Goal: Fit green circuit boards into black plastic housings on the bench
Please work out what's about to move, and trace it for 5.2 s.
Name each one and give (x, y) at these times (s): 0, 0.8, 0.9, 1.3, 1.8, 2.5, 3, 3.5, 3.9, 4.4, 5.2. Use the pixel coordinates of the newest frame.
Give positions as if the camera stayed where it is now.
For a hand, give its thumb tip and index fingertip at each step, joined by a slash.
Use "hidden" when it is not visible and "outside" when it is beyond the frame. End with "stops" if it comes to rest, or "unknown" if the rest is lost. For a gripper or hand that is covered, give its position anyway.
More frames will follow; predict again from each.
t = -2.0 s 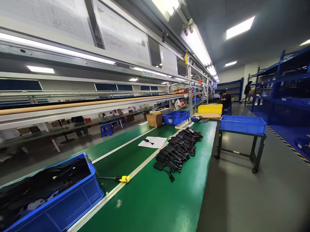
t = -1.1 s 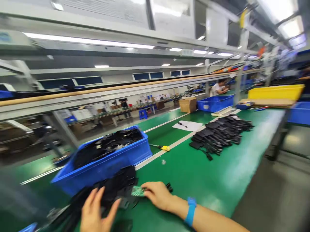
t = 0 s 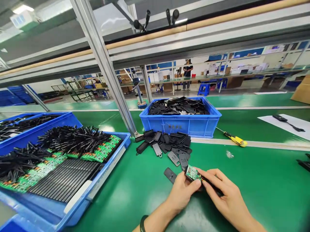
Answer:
green circuit board with two cables: (193, 173) (193, 173) (193, 173) (193, 173) (192, 173) (191, 176) (190, 175) (191, 177) (194, 180) (195, 184) (195, 183)
black plastic housing: (189, 175) (191, 175) (191, 175) (191, 174) (191, 175) (191, 176) (190, 176) (191, 178) (194, 181) (195, 186) (195, 185)
left hand: (202, 180)/(200, 172) (203, 181)/(193, 167) (202, 179)/(193, 168) (199, 176)/(193, 169) (196, 173)/(193, 168) (193, 169)/(190, 168) (192, 170)/(189, 168) (192, 172)/(189, 170) (196, 174)/(193, 172) (198, 189)/(201, 189) (197, 188)/(201, 184)
right hand: (205, 183)/(198, 171) (208, 187)/(198, 178) (207, 187)/(197, 178) (207, 187)/(196, 178) (206, 186)/(194, 177) (199, 184)/(208, 196) (198, 185)/(206, 196) (198, 187)/(205, 199) (197, 190)/(209, 201) (203, 185)/(197, 182) (203, 179)/(202, 183)

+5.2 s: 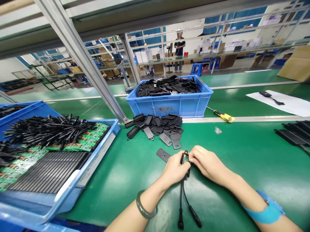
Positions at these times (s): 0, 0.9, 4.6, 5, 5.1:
green circuit board with two cables: (186, 159) (191, 173) hidden hidden hidden
black plastic housing: (185, 161) (198, 170) (255, 148) stops
flat black housing cover: (164, 155) (171, 144) hidden hidden hidden
green circuit board panel with cables: hidden hidden outside (172, 147) (177, 148)
left hand: (187, 163)/(191, 160) (195, 167)/(204, 177) outside (158, 144)/(156, 141) (169, 152)/(166, 148)
right hand: (193, 155)/(192, 158) (181, 139)/(179, 142) (177, 169)/(173, 155) (197, 167)/(180, 147) (195, 155)/(181, 146)

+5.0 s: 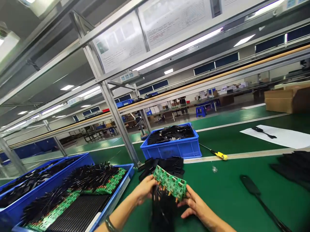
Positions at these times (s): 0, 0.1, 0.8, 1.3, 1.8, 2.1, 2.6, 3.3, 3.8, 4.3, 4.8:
green circuit board panel with cables: (170, 182) (176, 184) (177, 184) (177, 186) (180, 185) (180, 185) (179, 182) (178, 184) (180, 184) (182, 186) (185, 186)
left hand: (159, 180)/(159, 178) (168, 187)/(168, 186) (171, 185)/(170, 183) (172, 187)/(173, 191) (178, 188)/(184, 194) (181, 189)/(184, 195) (177, 181)/(183, 185) (184, 188)/(186, 188) (180, 184)/(185, 186) (185, 194)/(185, 194) (185, 193)/(187, 195)
right hand: (186, 198)/(178, 184) (186, 189)/(180, 184) (191, 182)/(190, 175) (190, 187)/(187, 195) (190, 183)/(191, 194) (186, 187)/(188, 192) (188, 181)/(187, 184) (184, 185)/(183, 186) (184, 185)/(185, 181) (184, 189)/(186, 193) (184, 187)/(187, 190)

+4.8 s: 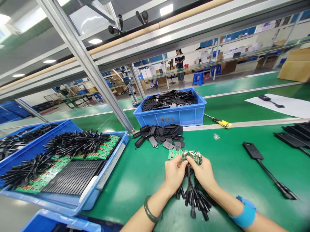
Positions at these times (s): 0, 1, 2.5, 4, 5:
green circuit board panel with cables: (192, 158) (118, 165) (133, 163) (133, 163) hidden
green circuit board panel with cables: (176, 154) (186, 159) (188, 154) (192, 153) (146, 164)
left hand: (188, 161)/(189, 163) (129, 172)/(121, 158) (185, 156)/(186, 159) (191, 161)/(189, 152) (137, 181)/(142, 156)
right hand: (187, 156)/(188, 158) (196, 158)/(198, 154) (191, 153)/(191, 154) (189, 153)/(190, 151) (188, 159)/(187, 152)

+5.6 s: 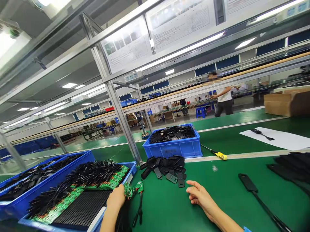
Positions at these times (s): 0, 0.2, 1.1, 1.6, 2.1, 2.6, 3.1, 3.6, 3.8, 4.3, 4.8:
green circuit board with two cables: hidden hidden (176, 177) (189, 177) (182, 181) (182, 182) (181, 184) (181, 185) (181, 184) (181, 184) (178, 182)
black plastic housing: hidden hidden hidden (157, 162) (180, 182) (179, 182) (180, 184) (180, 185) (180, 184) (180, 184) (178, 182)
left hand: (120, 194)/(122, 188) (119, 190)/(122, 189) (156, 181)/(160, 175) (159, 173)/(162, 167) (179, 182)/(180, 173) (182, 186)/(181, 175) (182, 179)/(182, 179) (181, 179)/(181, 178) (180, 178)/(181, 178) (180, 179)/(179, 178) (178, 178)/(177, 178)
right hand: (187, 188)/(187, 183) (187, 189)/(186, 184) (189, 180)/(183, 184) (189, 185)/(188, 183) (188, 187)/(187, 186) (188, 188)/(185, 186) (188, 188)/(185, 190) (186, 191)/(191, 199) (185, 191)/(191, 200) (185, 191)/(189, 199) (184, 188)/(187, 195)

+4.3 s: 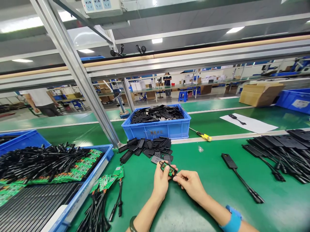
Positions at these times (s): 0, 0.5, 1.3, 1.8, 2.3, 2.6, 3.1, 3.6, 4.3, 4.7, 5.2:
green circuit board with two cables: (169, 170) (166, 168) (176, 171) (176, 174) (176, 178) (177, 179) (160, 163) (160, 163) (175, 172) hidden hidden
black plastic housing: (169, 170) (166, 168) hidden hidden (175, 177) (176, 179) (160, 164) (160, 164) (175, 173) (177, 174) (180, 169)
flat black housing cover: hidden hidden hidden hidden hidden hidden hidden (170, 158) (179, 175) (179, 173) (181, 169)
right hand: (174, 177)/(176, 184) (172, 173)/(175, 180) (175, 169)/(174, 167) unknown

